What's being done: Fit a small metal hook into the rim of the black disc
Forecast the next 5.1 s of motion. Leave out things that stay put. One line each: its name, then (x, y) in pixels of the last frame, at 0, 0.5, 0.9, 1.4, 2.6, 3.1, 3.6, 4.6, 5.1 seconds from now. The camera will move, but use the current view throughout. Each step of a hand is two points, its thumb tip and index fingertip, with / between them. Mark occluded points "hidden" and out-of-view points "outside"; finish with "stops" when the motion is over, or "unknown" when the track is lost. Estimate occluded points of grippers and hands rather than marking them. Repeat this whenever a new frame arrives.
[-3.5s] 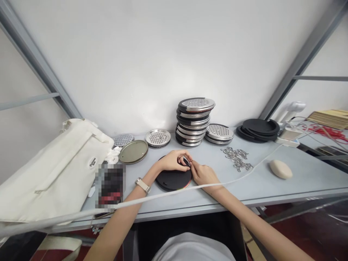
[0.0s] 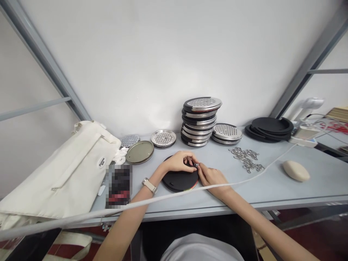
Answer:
left hand: (195, 170)/(198, 165) (195, 170)/(200, 162) (195, 170)/(200, 161) (195, 170)/(200, 162) (194, 169)/(203, 161) (195, 171)/(202, 161) (196, 173)/(202, 156) (196, 171)/(201, 160) (197, 172)/(202, 162)

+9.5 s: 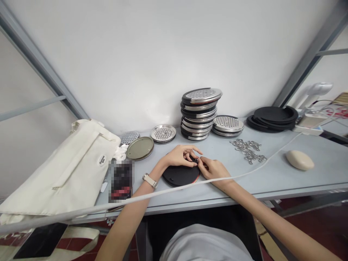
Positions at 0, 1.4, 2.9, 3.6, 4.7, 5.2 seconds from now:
left hand: (196, 166)/(202, 154) (196, 166)/(203, 155) (194, 164)/(197, 157) (193, 166)/(197, 159) (193, 165)/(200, 157) (192, 164)/(200, 156)

